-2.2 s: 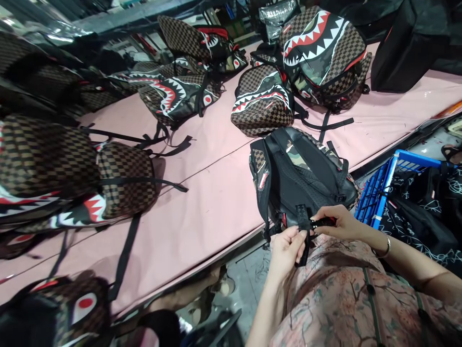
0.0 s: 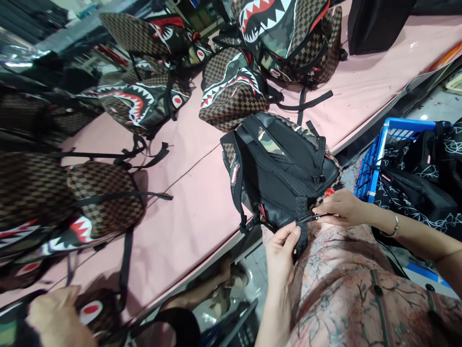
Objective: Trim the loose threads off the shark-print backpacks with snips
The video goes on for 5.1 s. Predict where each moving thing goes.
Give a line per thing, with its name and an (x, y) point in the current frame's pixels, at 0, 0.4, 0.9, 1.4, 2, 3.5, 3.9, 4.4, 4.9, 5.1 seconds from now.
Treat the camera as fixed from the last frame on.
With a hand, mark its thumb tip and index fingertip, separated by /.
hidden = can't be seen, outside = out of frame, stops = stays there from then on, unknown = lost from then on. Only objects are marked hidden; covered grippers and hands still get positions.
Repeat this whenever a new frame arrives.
checkered shark-print backpack: (279, 172) (279, 171) (272, 168) (261, 185) (247, 199) (287, 186) (274, 216) (260, 212) stops
small black thread snips: (315, 216) (314, 217) (317, 172) (309, 175) (295, 199) (306, 233) (346, 208) (317, 215) (312, 223) (318, 216)
left hand: (300, 230)/(299, 223) (295, 233)/(294, 228) (309, 201)/(306, 195) (286, 189)/(288, 193) (281, 202)/(280, 214) (294, 206)/(293, 205) (302, 214)/(302, 214) (293, 218)/(292, 224) (293, 216)/(294, 222) (291, 216)/(290, 225)
right hand: (321, 221)/(313, 215) (320, 222)/(315, 219) (316, 180)/(312, 170) (299, 192)/(302, 189) (303, 201)/(298, 194) (305, 228)/(305, 221) (337, 214)/(334, 204) (319, 217)/(316, 213) (318, 226)/(314, 219) (320, 222)/(316, 217)

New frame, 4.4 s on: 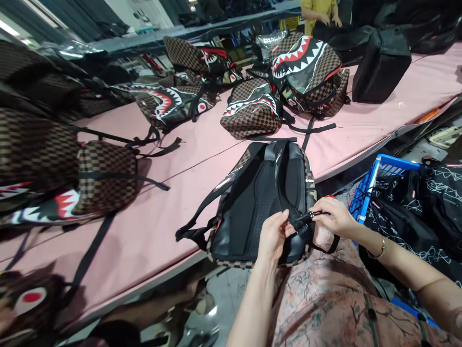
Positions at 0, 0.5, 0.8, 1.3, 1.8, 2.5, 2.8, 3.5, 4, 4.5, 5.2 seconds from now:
small black thread snips: (312, 214) (307, 221) (313, 214) (315, 252) (315, 241) (313, 224) (302, 231) (308, 217) (303, 214) (299, 223) (296, 224)
left hand: (291, 212)/(288, 220) (292, 210)/(290, 218) (290, 210)/(286, 221) (279, 208)/(283, 214) (307, 261)/(320, 253) (290, 235)/(293, 234) (292, 237)/(296, 245) (290, 242)/(297, 244) (283, 238)/(285, 234) stops
right hand: (314, 215)/(311, 213) (312, 223)/(309, 218) (314, 218)/(311, 215) (316, 250)/(315, 247) unknown

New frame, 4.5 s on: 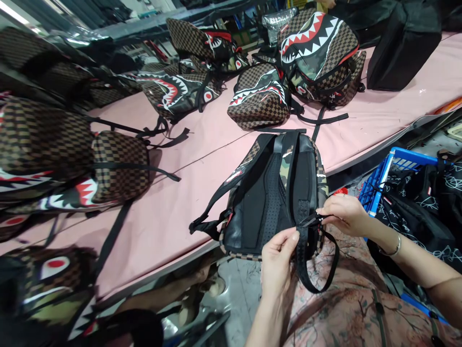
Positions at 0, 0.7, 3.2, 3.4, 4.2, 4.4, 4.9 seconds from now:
checkered shark-print backpack: (275, 195) (276, 194) (266, 166) (258, 153) (209, 179) (221, 177) (226, 172)
small black thread snips: (315, 220) (312, 221) (343, 141) (325, 158) (346, 163) (351, 153) (323, 140)
right hand: (323, 221)/(316, 216) (323, 225)/(320, 223) (333, 144)/(329, 140) (320, 170)/(317, 171) (340, 168)/(335, 164) (342, 160)/(332, 150) (317, 145)/(313, 144)

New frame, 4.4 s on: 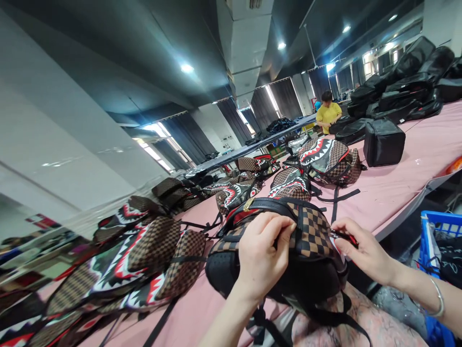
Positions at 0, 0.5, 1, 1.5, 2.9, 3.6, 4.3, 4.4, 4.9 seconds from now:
small black thread snips: (342, 235) (324, 230) (312, 193) (309, 204) (304, 210) stops
left hand: (290, 226)/(293, 230) (286, 227)/(289, 233) (299, 225)/(308, 210) (283, 212)/(282, 210) (285, 216)/(280, 222) (285, 217)/(281, 224) (284, 214)/(281, 221) (282, 215)/(282, 220) (274, 207)/(275, 211)
right hand: (336, 241)/(332, 234) (320, 235)/(320, 233) (303, 205)/(308, 205) (293, 209)/(295, 209) (290, 214)/(297, 221) (292, 216)/(298, 225) (292, 215)/(297, 223) stops

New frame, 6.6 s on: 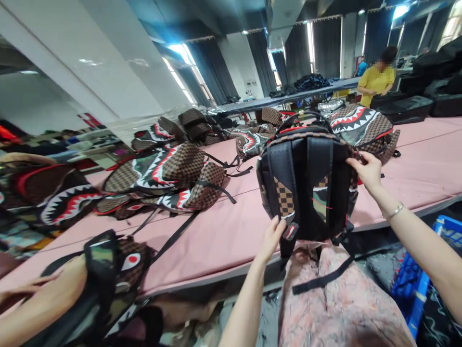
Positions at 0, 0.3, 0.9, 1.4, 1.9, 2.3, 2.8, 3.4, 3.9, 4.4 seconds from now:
checkered shark-print backpack: (307, 185) (309, 183) (311, 180) (310, 178) (308, 180) (308, 178) (306, 182) (300, 185) (296, 190) (291, 194)
small black thread snips: (358, 157) (360, 157) (335, 232) (326, 227) (322, 225) (320, 222) (322, 218) (311, 205) (298, 210) (293, 213)
right hand: (347, 160)/(351, 158) (355, 157)/(360, 156) (333, 236)/(333, 237) (327, 233)/(326, 229) (325, 231)/(324, 225) (322, 229)/(321, 223) (323, 225)/(322, 219) (312, 213)/(314, 207) (299, 221)/(303, 213) (293, 225)/(299, 216)

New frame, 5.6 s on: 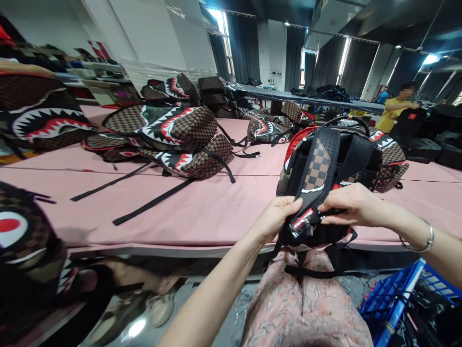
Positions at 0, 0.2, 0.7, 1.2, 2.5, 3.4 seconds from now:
small black thread snips: (322, 213) (330, 201) (326, 201) (321, 204) (346, 214) (354, 212)
left hand: (307, 203)/(307, 214) (305, 202)/(308, 213) (306, 201)/(311, 213) (307, 200)/(311, 212) (333, 179)/(340, 188) (324, 183)/(329, 178)
right hand: (324, 220)/(323, 213) (337, 203)/(330, 196) (335, 199)/(328, 197) (324, 206)/(320, 202) (355, 222)/(354, 208) (347, 218)/(351, 207)

